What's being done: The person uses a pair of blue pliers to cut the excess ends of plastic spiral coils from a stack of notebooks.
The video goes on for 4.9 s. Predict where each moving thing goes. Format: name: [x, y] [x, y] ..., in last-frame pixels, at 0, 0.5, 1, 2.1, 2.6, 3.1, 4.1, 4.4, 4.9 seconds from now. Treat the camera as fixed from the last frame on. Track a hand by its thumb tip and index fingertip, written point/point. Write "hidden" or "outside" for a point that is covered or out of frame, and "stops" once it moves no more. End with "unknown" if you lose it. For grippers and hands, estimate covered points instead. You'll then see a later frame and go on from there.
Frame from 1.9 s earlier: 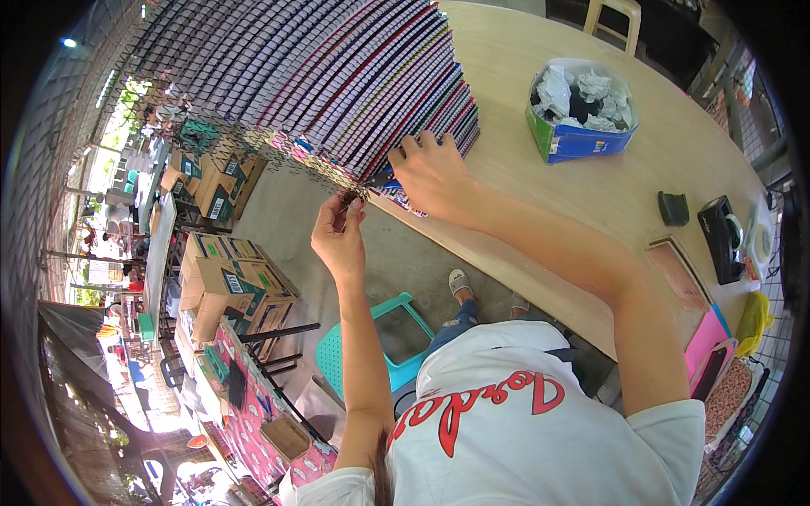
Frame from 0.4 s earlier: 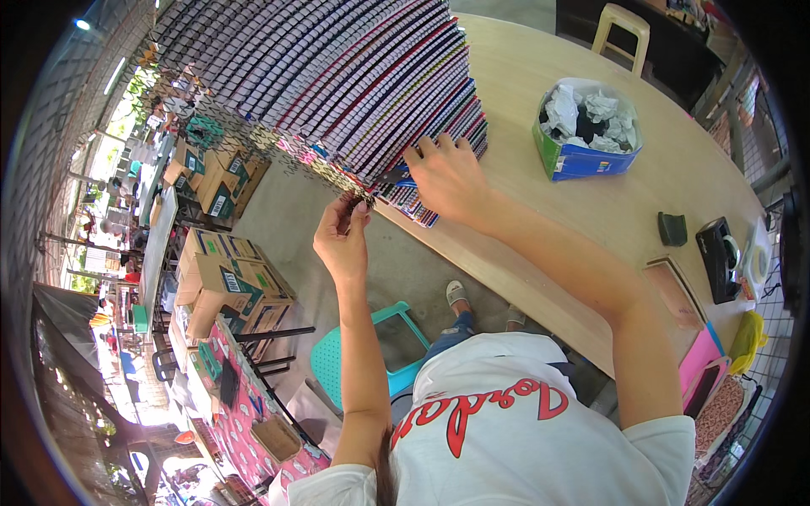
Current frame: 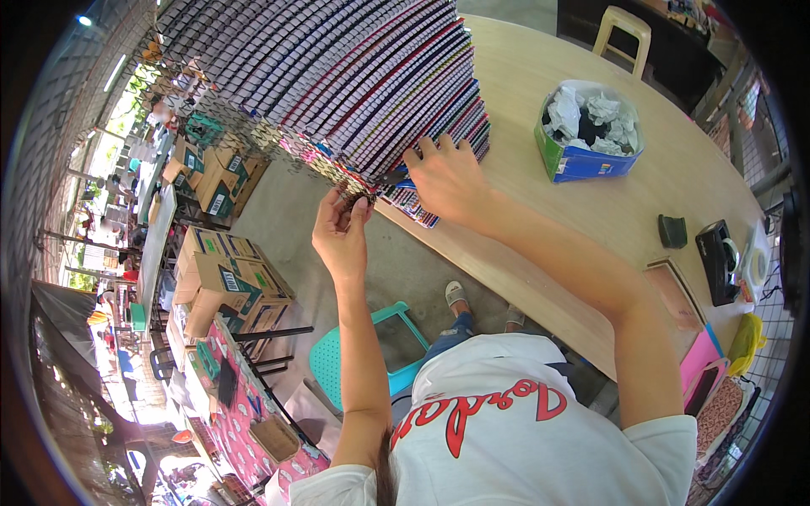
blue-handled pliers: [397, 177] [399, 174] [394, 174] [624, 233] [403, 173] [388, 170] [384, 162] [380, 169] [387, 158]
left hand: [359, 198]/[348, 185] [358, 195]/[348, 185] [355, 192]/[347, 180] [595, 144]/[573, 116] [343, 192]/[322, 185] [346, 181]/[342, 179] [344, 178]/[339, 177] [347, 183]/[340, 183] [343, 180]/[334, 176]
right hand: [422, 175]/[420, 161] [424, 172]/[425, 161] [418, 171]/[418, 156] [603, 233]/[615, 226] [430, 179]/[423, 157] [414, 172]/[412, 157] [413, 165]/[412, 148] stops

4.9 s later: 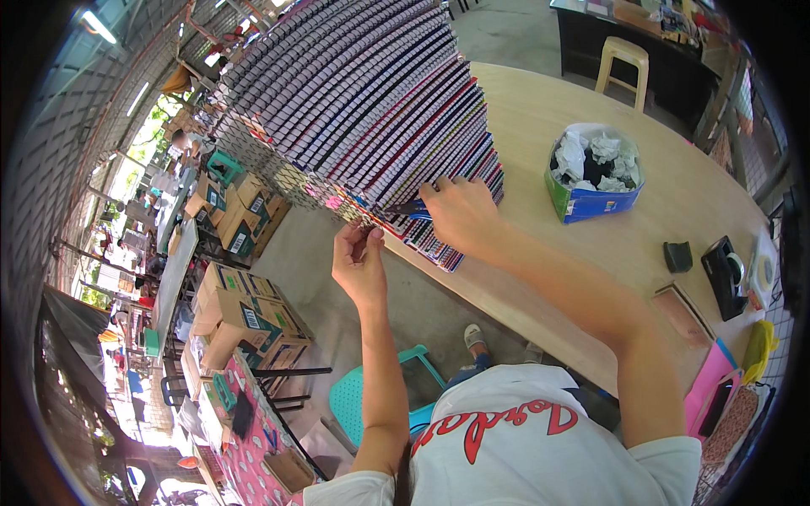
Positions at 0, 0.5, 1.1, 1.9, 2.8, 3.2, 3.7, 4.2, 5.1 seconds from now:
blue-handled pliers: [413, 209] [411, 209] [412, 209] [404, 206] [408, 202] [408, 200] [404, 203] [401, 197] [636, 216]
left hand: [374, 228]/[365, 224] [373, 227]/[366, 220] [368, 225]/[363, 221] [367, 222]/[363, 218] [364, 221]/[356, 213] [364, 221]/[355, 213] [364, 221]/[356, 214] [363, 221]/[354, 214] [563, 181]/[552, 163]
right hand: [437, 212]/[436, 203] [438, 211]/[435, 194] [436, 212]/[436, 205] [430, 209]/[428, 197] [433, 205]/[434, 188] [432, 204]/[433, 185] [431, 202]/[429, 185] [433, 200]/[423, 179] [607, 207]/[613, 210]

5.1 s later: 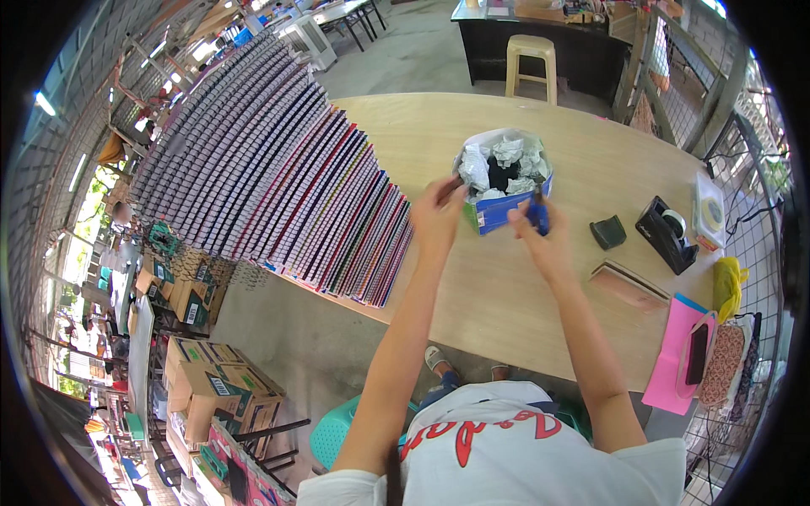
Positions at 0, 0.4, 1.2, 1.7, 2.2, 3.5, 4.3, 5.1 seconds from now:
blue-handled pliers: [538, 214] [419, 231] [305, 254] [305, 249] [298, 251] [295, 246] [298, 239] [289, 242]
left hand: [462, 198]/[449, 183] [324, 282]/[292, 283] [267, 271]/[258, 272] [265, 271]/[258, 272] [268, 277]/[260, 273] [257, 277]/[250, 275] [257, 277]/[252, 273] [252, 273]/[252, 269]
right hand: [504, 214]/[513, 214] [422, 245]/[430, 219] [329, 248]/[321, 231] [330, 245]/[323, 233] [325, 247]/[314, 228] [319, 244]/[313, 234] [326, 239]/[315, 223] [311, 245]/[305, 217]

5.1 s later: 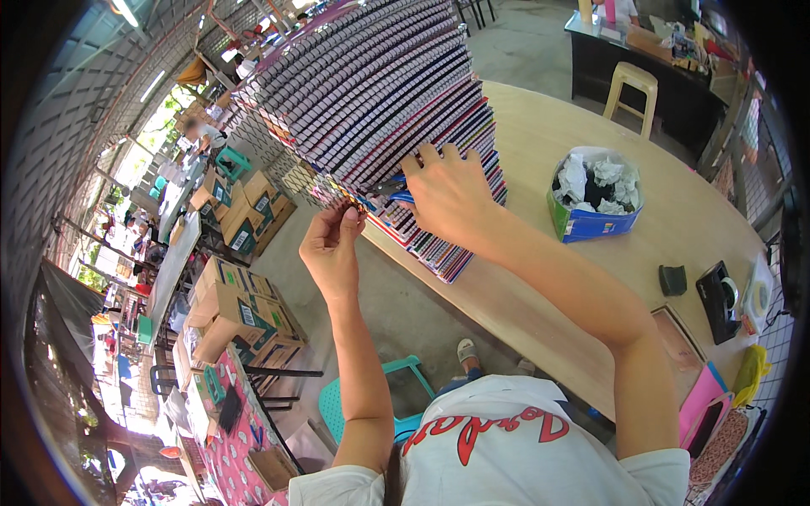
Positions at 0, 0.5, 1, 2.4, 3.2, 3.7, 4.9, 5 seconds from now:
blue-handled pliers: [396, 188] [397, 185] [384, 184] [664, 251] [426, 195] [390, 182] [394, 176] [392, 173]
left hand: [349, 208]/[348, 204] [345, 207]/[344, 204] [336, 202]/[334, 197] [542, 242]/[543, 235] [344, 211]/[313, 200] [337, 196]/[328, 194] [334, 196]/[324, 189] [333, 195]/[321, 185]
right hand: [418, 198]/[421, 169] [427, 190]/[421, 173] [411, 184]/[410, 164] [658, 239]/[652, 238] [433, 209]/[441, 173] [416, 195]/[413, 165] [419, 187]/[418, 163] [414, 186]/[415, 156]

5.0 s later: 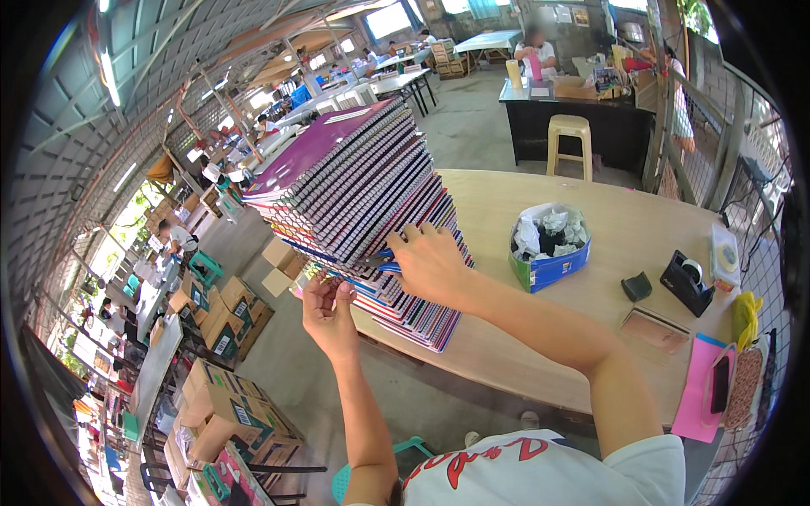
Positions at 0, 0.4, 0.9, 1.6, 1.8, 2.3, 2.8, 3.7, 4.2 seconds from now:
blue-handled pliers: [385, 259] [369, 267] [383, 247] [368, 256] [368, 255] [367, 254] [364, 252] [482, 239] [359, 251]
left hand: [341, 281]/[329, 274] [332, 280]/[326, 270] [336, 276]/[326, 265] [332, 275]/[330, 272] [332, 274]/[330, 273] [328, 274]/[321, 268] [323, 271]/[321, 267] stops
right hand: [403, 268]/[401, 244] [393, 266]/[393, 252] [394, 263]/[398, 230] [383, 269]/[391, 237] [386, 261]/[391, 240] [391, 260]/[388, 232] [382, 261]/[385, 232] [469, 249]/[485, 231] [378, 258]/[378, 234]

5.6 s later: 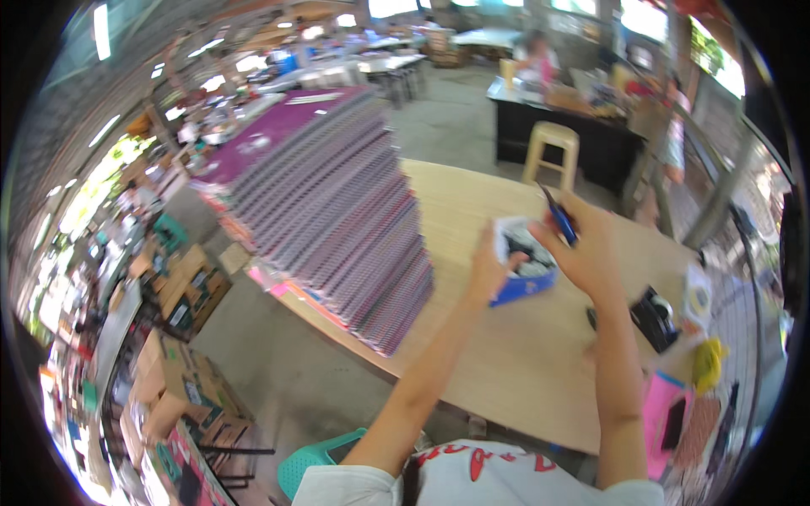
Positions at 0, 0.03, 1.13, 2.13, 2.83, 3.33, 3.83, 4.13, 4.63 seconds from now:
blue-handled pliers: [561, 219] [555, 222] [296, 245] [299, 233] [293, 225] [305, 213] [291, 215] [297, 208] [286, 209]
left hand: [513, 253]/[493, 225] [512, 258]/[491, 229] [251, 255]/[249, 252] unknown
right hand: [527, 225]/[552, 220] [521, 231]/[545, 222] [316, 255]/[322, 230] [320, 236]/[324, 228] [305, 241]/[321, 209] [316, 226]/[329, 206] [307, 225]/[319, 203] [314, 218]/[324, 200] [296, 229]/[315, 190]

